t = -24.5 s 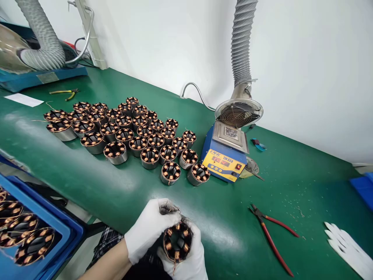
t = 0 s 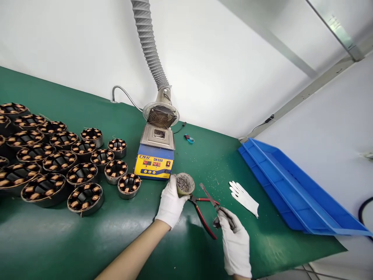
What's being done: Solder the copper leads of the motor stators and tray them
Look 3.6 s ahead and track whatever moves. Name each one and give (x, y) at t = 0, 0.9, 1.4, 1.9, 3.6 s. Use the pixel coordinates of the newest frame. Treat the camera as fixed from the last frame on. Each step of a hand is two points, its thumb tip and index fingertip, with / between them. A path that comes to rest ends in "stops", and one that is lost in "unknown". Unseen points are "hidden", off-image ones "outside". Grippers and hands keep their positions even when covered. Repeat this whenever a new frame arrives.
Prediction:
copper-wound motor stator: (129, 186) (132, 188) (112, 264) (120, 260) outside
red-handled cutting pliers: (200, 209) (200, 209) (200, 209) (198, 201) (177, 234)
flat metal scraper: (210, 198) (189, 186) stops
left hand: (183, 194)/(174, 175) (130, 203)/(130, 193) (112, 267)/(124, 254) (121, 268)/(126, 251) outside
right hand: (218, 212)/(216, 210) (144, 219)/(142, 214) (123, 245)/(135, 253) (194, 204)/(204, 196) (165, 233)/(169, 238)

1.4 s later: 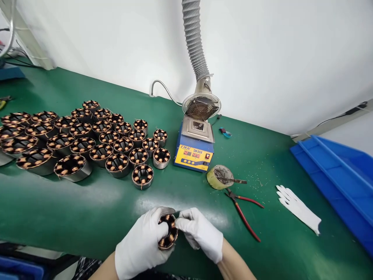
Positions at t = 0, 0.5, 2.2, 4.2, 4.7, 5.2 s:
copper-wound motor stator: (166, 232) (171, 231) (148, 257) (171, 230) (159, 239) (152, 238)
red-handled cutting pliers: (240, 205) (239, 199) (222, 224) (226, 214) stops
left hand: (165, 235)/(174, 227) (172, 237)/(177, 226) (154, 256)/(162, 247) (161, 267)/(165, 203) (156, 219)/(157, 205) (156, 208)/(158, 206)
right hand: (175, 220)/(185, 229) (236, 201)/(245, 195) (209, 220)/(211, 227) (182, 214)/(157, 215) (168, 222)/(150, 222) (138, 245)/(166, 209)

